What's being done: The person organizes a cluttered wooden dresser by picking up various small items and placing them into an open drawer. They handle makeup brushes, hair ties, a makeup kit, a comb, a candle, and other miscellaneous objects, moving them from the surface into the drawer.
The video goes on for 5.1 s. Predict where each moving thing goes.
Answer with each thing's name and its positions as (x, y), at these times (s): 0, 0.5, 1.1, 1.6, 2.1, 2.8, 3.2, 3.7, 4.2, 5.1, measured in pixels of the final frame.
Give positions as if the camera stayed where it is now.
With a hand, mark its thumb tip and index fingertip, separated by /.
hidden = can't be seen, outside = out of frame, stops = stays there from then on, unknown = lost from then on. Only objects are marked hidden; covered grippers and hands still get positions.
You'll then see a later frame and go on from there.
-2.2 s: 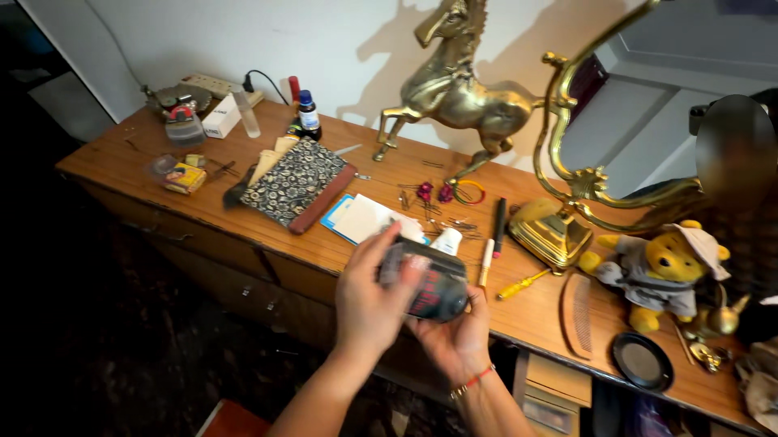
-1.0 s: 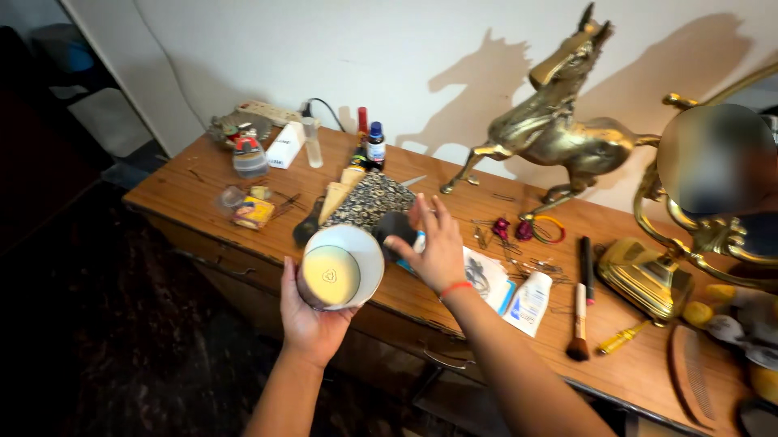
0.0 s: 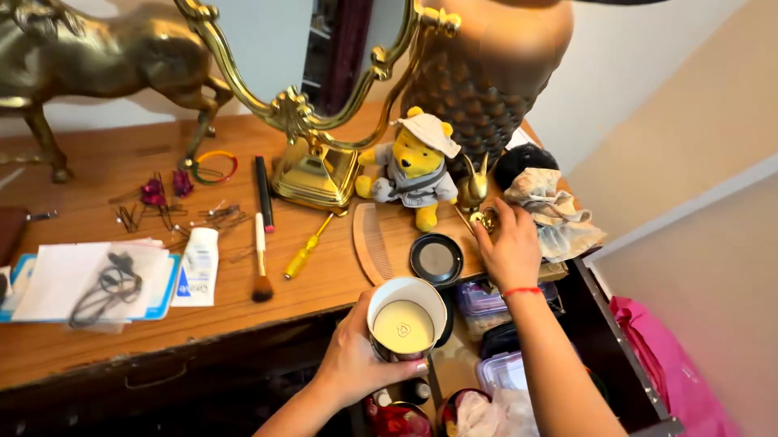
round tin with white interior: (406, 319) (394, 345) (405, 353) (400, 362) (220, 385) (206, 337) (249, 296) (243, 281) stops
gold earrings: (483, 221) (489, 213) (478, 273) (388, 388) (197, 411) (155, 353) (210, 308) (214, 288) (209, 283) (209, 283)
white-handled makeup brush: (260, 257) (260, 257) (260, 257) (260, 257) (260, 257) (321, 228) (319, 238) (323, 229) (296, 212) (296, 212)
white cream tube: (197, 267) (197, 267) (197, 267) (197, 267) (197, 267) (197, 267) (197, 267) (196, 246) (204, 241) (186, 289)
bunch of black hairpins: (216, 218) (216, 218) (216, 218) (216, 218) (216, 218) (216, 218) (216, 218) (216, 218) (216, 218) (198, 227)
left hand: (420, 364)/(396, 289) (418, 384)/(375, 319) (425, 387)/(375, 335) (420, 393)/(371, 339) (253, 419)/(166, 365) (207, 393)/(165, 309) (244, 346)/(223, 268) (204, 304)/(198, 247) (208, 253)/(191, 212) (181, 230)/(154, 206)
right hand: (478, 223)/(498, 201) (480, 215)/(491, 203) (464, 278)/(468, 267) (409, 373)/(405, 343) (319, 310)/(323, 302) (320, 251)/(325, 245) (266, 253)/(261, 243) (260, 245)/(259, 237) (225, 238)/(225, 227) (202, 239)/(197, 222)

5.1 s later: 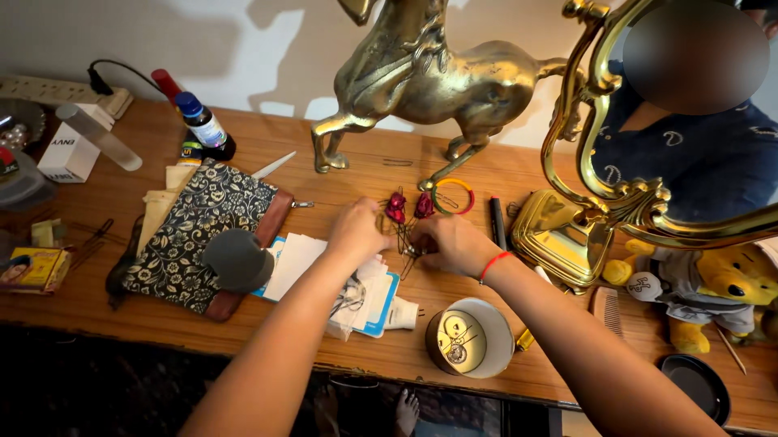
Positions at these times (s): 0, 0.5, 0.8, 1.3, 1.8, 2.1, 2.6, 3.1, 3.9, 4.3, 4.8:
bunch of black hairpins: (413, 246) (436, 239) (485, 277) (463, 342) stops
dried red rose: (423, 206) (423, 206) (423, 206) (423, 206) (423, 206) (423, 206) (423, 206) (423, 206) (453, 228) (446, 233) (430, 248)
left hand: (393, 242)/(375, 209) (397, 241)/(388, 233) (408, 245)/(392, 238) (408, 240)/(405, 232) (414, 269)/(395, 249) (406, 257)/(405, 254) (446, 280)/(437, 264) (434, 264)/(435, 258) (449, 228)/(452, 212) (439, 218)/(449, 222) (427, 234)/(429, 231)
right hand: (423, 265)/(419, 244) (440, 250)/(439, 237) (489, 273)/(492, 257) (490, 305)/(484, 291) (439, 270)/(427, 260) (459, 289)/(448, 275) (469, 272)/(469, 259) (506, 338)/(505, 327) (463, 241)/(466, 230) (466, 242)/(468, 229) (479, 209)/(479, 189)

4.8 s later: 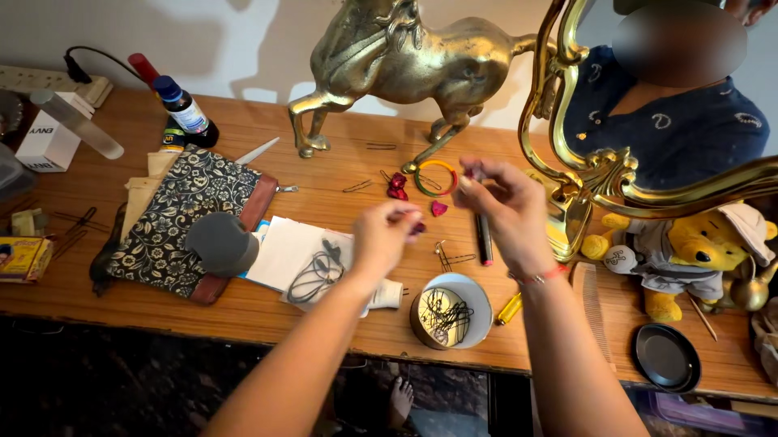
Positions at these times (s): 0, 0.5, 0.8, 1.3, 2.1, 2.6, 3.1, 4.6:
dried red rose: (417, 227) (329, 199) stops
dried red rose: (397, 186) (397, 186) (397, 186) (397, 186) (397, 186) (412, 184) (424, 187) (395, 192)
left hand: (416, 215)/(418, 213) (398, 192)/(394, 176) (438, 237)/(446, 225) (391, 220)/(391, 220) (384, 182)/(392, 176) (365, 172)/(368, 171) (421, 200)/(411, 197) (384, 198)/(389, 196)
right hand: (464, 186)/(465, 167) (471, 291)/(461, 270) (451, 243)/(450, 219) (480, 201)/(475, 190) (426, 195)/(422, 181) (410, 192)/(409, 182) (429, 170)/(436, 167) (415, 196)/(409, 187)

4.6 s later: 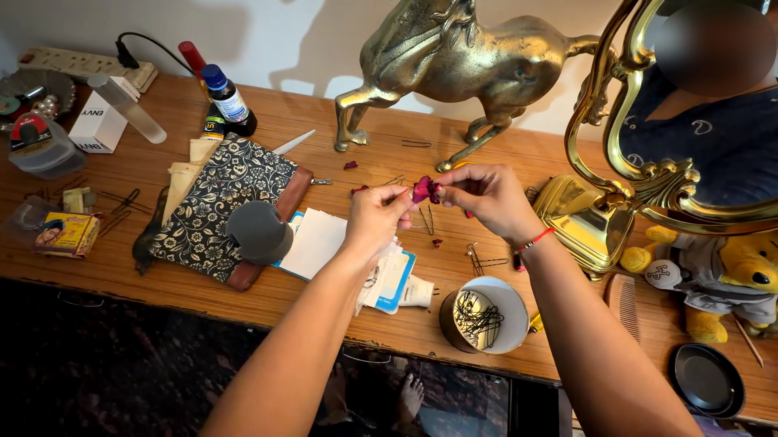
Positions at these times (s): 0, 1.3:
left hand: (412, 195)/(416, 193) (424, 172)/(420, 157)
right hand: (445, 193)/(439, 184) (548, 233)/(553, 220)

